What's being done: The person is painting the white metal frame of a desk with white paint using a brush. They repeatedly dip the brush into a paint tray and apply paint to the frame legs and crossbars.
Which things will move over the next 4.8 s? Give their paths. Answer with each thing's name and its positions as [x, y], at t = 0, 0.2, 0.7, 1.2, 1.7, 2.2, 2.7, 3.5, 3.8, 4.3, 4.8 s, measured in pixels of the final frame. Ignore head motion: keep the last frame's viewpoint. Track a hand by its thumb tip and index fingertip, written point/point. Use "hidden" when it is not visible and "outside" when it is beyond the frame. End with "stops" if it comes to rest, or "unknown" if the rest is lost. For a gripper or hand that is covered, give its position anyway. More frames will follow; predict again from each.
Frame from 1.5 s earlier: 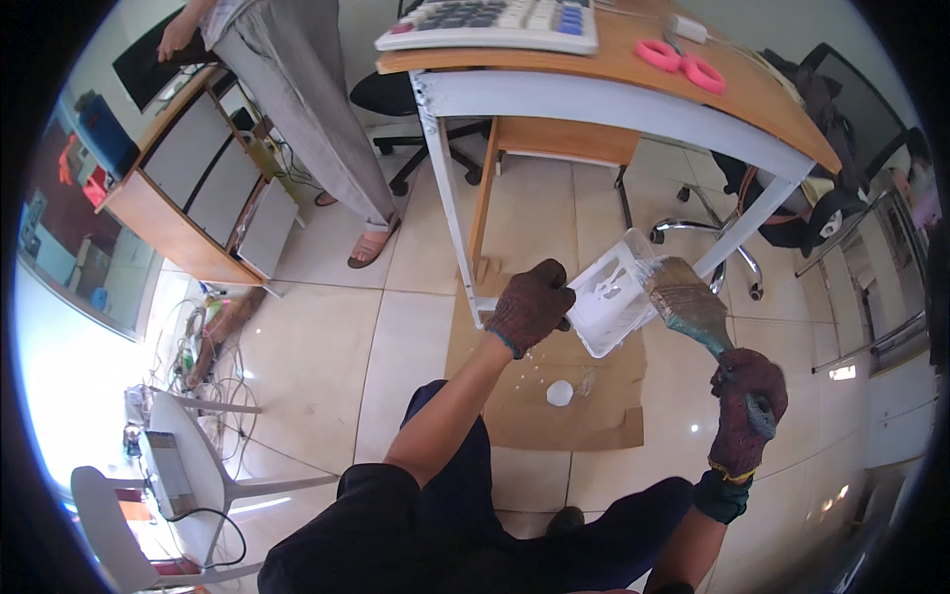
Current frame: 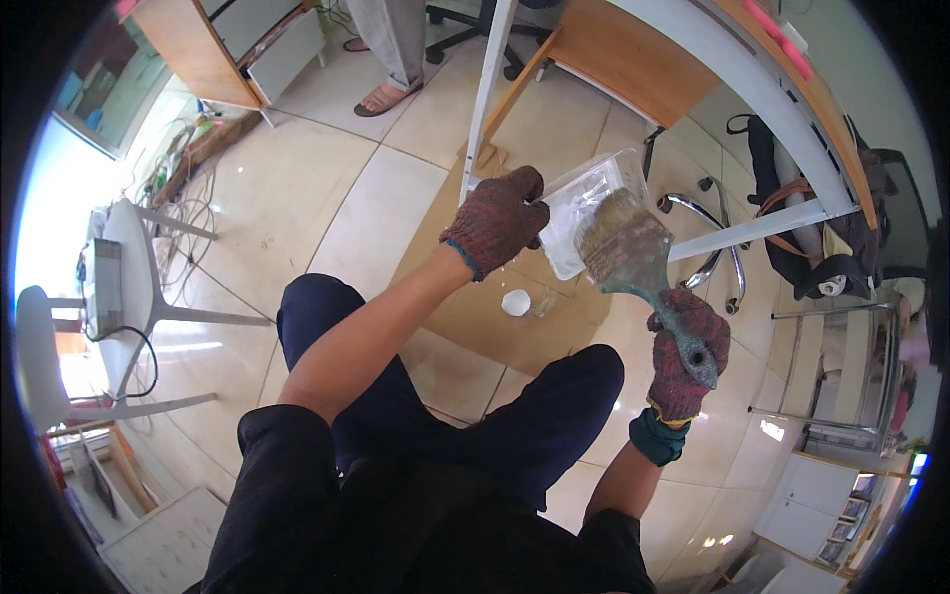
wide paintbrush with green handle: [641, 272] [626, 284] [622, 285] [595, 286] [624, 285] [638, 289] [642, 280] [614, 289] [616, 296] [620, 296] [630, 305]
clear plastic paint tray: [589, 212] [581, 204] [557, 194] [550, 189] [544, 188] [548, 192] [547, 202] [553, 206] [553, 211] [554, 207] [553, 203]
left hand: [544, 210]/[531, 207] [532, 203]/[520, 198] [512, 192]/[500, 189] [506, 188]/[494, 186] [501, 191]/[489, 187] [503, 192]/[493, 189] [503, 201]/[492, 199] [503, 205]/[492, 203] [506, 209]/[496, 207] [507, 206]/[497, 204] [500, 200]/[492, 197]
right hand: [655, 329]/[671, 310] [643, 343]/[664, 330] [633, 351]/[656, 336] [602, 370]/[630, 360] [647, 352]/[662, 342] [665, 356]/[680, 340] [713, 330]/[689, 317] [677, 319]/[659, 308] [676, 323]/[660, 313] [680, 320]/[671, 312] [694, 337]/[683, 323]

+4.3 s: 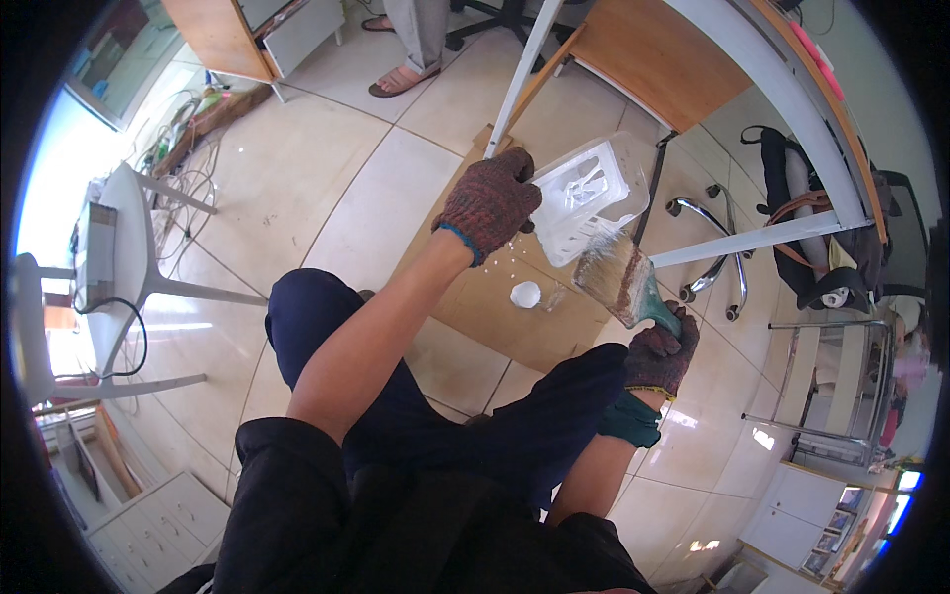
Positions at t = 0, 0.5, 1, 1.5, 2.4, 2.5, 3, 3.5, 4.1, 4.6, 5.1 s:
wide paintbrush with green handle: [635, 293] [646, 302] [653, 289] [773, 177] [769, 127] [776, 128] [796, 163] [793, 179] [768, 177] [758, 156] [747, 139]
clear plastic paint tray: [585, 198] [582, 193] [565, 177] [609, 167] [642, 157] [643, 155] [645, 164] [636, 168] [631, 172] stops
left hand: [537, 192]/[526, 190] [530, 186]/[521, 182] [516, 174]/[507, 168] [563, 158]/[555, 152] [597, 145]/[587, 137] [594, 143]/[585, 136] [597, 154]/[588, 145] [586, 158]/[577, 150] stops
right hand: [693, 319]/[685, 312] [707, 337]/[697, 322] [713, 339]/[698, 322] [801, 252]/[811, 238] [803, 203]/[809, 191] [808, 205]/[810, 191] [820, 238]/[825, 224] [817, 258]/[818, 237] [786, 245]/[795, 229] [772, 218]/[780, 207] [774, 207]/[780, 189]

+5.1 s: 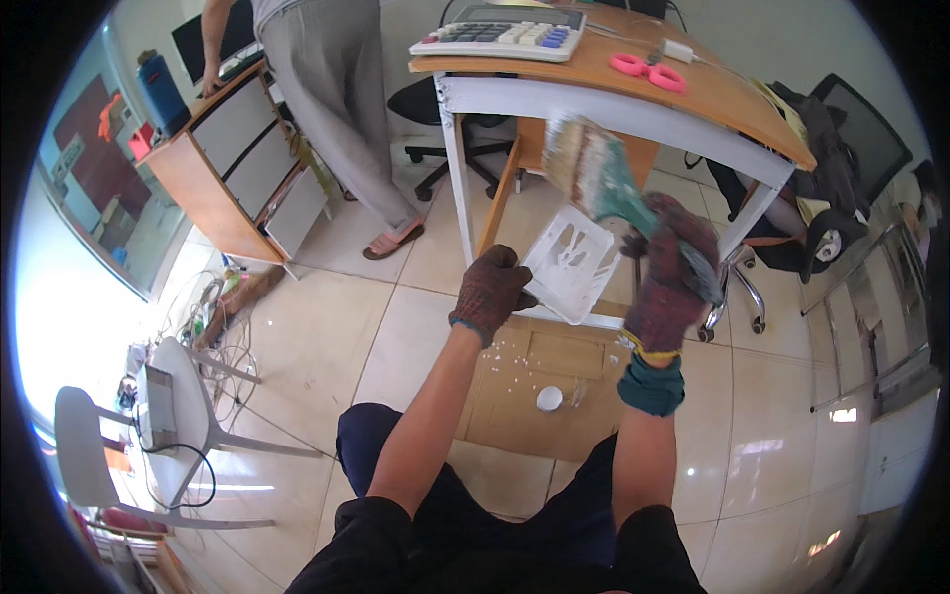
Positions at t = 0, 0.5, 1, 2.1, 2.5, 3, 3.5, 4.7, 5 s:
wide paintbrush with green handle: [617, 190] [727, 225] [743, 233] [676, 208] [731, 228] [775, 231] [772, 228] [770, 221] [767, 218]
clear plastic paint tray: [572, 263] [598, 265] [582, 260] [571, 269] [571, 271] [569, 274] [577, 277] [585, 286] [585, 287]
left hand: [531, 274]/[523, 268] [549, 275]/[540, 269] [532, 270]/[526, 263] [522, 281]/[516, 272] [522, 282]/[515, 273] [521, 284]/[514, 276] [528, 288]/[522, 279] [536, 296]/[528, 287] [537, 296]/[529, 289]
right hand: [665, 230]/[670, 209] [756, 267]/[760, 250] [767, 276]/[772, 263] [718, 257]/[726, 238] [763, 268]/[764, 250] [801, 265]/[803, 254] [804, 268]/[803, 256] [823, 263]/[816, 252] [816, 260]/[811, 249]

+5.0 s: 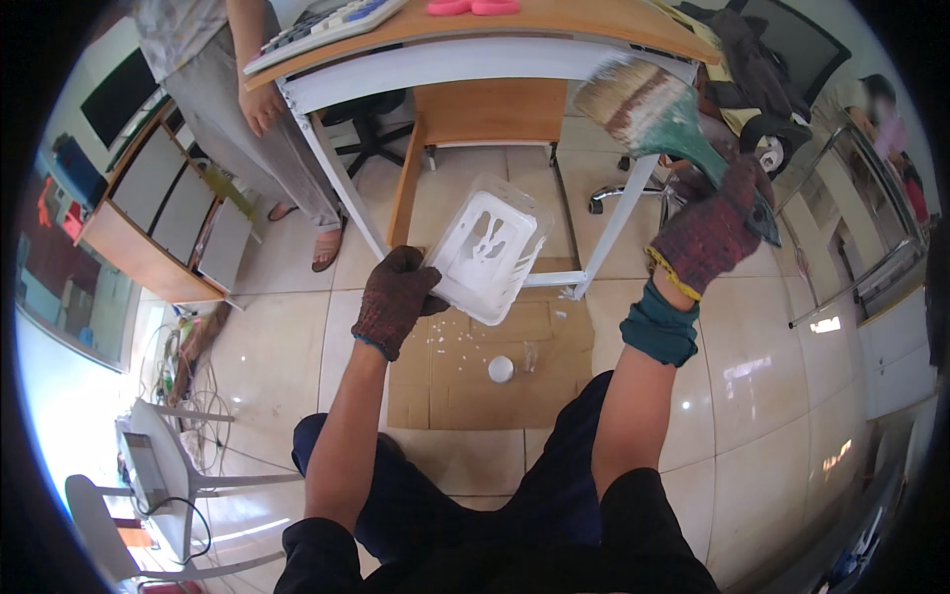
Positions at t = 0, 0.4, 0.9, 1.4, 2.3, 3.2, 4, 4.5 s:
wide paintbrush with green handle: [672, 129] [679, 126] [717, 136] [734, 148] [543, 279] [590, 273] [601, 306] [615, 329]
clear plastic paint tray: [488, 251] [486, 251] [485, 253] [481, 256] [506, 269] [503, 271] stops
left hand: [437, 272]/[431, 267] [435, 269]/[430, 261] [435, 274]/[429, 268] [430, 277]/[425, 270] [465, 287]/[458, 286] [455, 292]/[451, 280] [458, 297]/[455, 295] [457, 290]/[450, 290]
right hand: [745, 164]/[737, 154] [751, 164]/[747, 156] [777, 181]/[772, 171] [794, 197]/[781, 184] [559, 191]/[562, 203] [626, 237]/[622, 213] [673, 269]/[657, 281] [674, 293]/[660, 306]

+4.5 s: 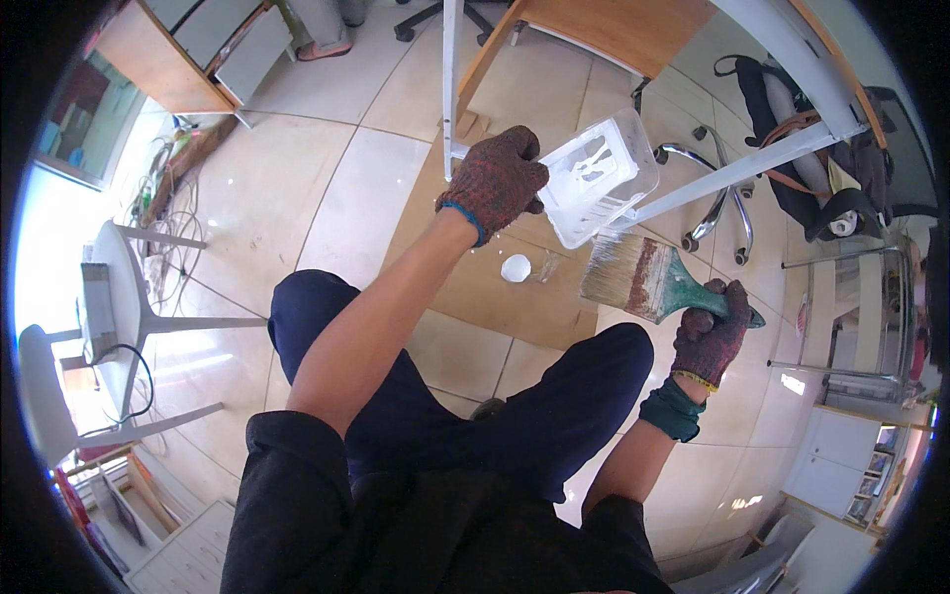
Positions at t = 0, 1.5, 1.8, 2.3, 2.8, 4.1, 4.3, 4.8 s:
wide paintbrush with green handle: [671, 287] [658, 260] [677, 274] [797, 201] [798, 127] [829, 161] [849, 200] [856, 214]
clear plastic paint tray: [597, 178] [531, 180] [575, 178] [675, 155] [690, 137] stops
left hand: [545, 173]/[532, 169] [483, 188]/[475, 183] [527, 177]/[521, 173] [634, 118]/[624, 110] [652, 104]/[640, 98] [656, 111]/[640, 99] [654, 114]/[637, 101] [656, 119]/[637, 105]
right hand: [738, 285]/[720, 289] [723, 306]/[710, 285] [734, 331]/[728, 308] [849, 291]/[847, 271] [858, 213]/[850, 193] [862, 231]/[854, 216] [870, 275]/[868, 257] [873, 288]/[869, 270]

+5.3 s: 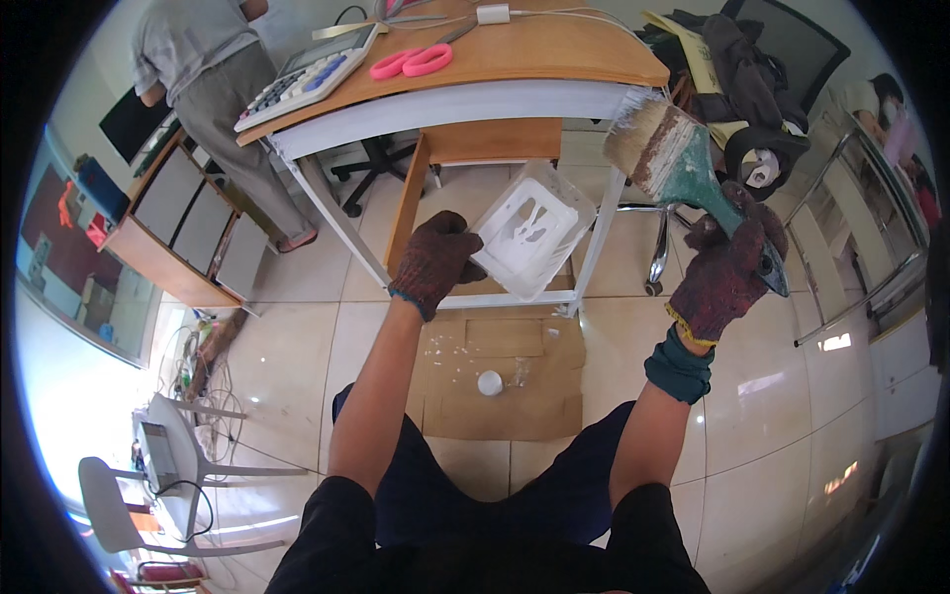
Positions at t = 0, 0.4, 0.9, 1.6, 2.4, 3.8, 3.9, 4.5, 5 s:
wide paintbrush with green handle: [686, 172] [678, 165] [655, 177] [670, 189] [673, 190] [571, 317] [573, 323] [527, 349] [587, 351]
clear plastic paint tray: [533, 230] [532, 231] [532, 236] [540, 241] [529, 243] [450, 295] [453, 298] [445, 313] [463, 313]
left hand: [483, 238]/[474, 230] [483, 237]/[474, 230] [479, 245]/[473, 237] [491, 248]/[483, 241] [483, 252]/[477, 245] [414, 312]/[412, 306] [416, 312]/[414, 308] [408, 324]/[409, 320] [427, 323]/[427, 319]
right hand: [750, 213]/[741, 196] [744, 207]/[738, 194] [712, 217]/[709, 202] [727, 240]/[725, 223] [727, 233]/[717, 213] [643, 334]/[629, 336] [643, 338]/[630, 338] [603, 356]/[592, 355] [661, 357]/[637, 351]

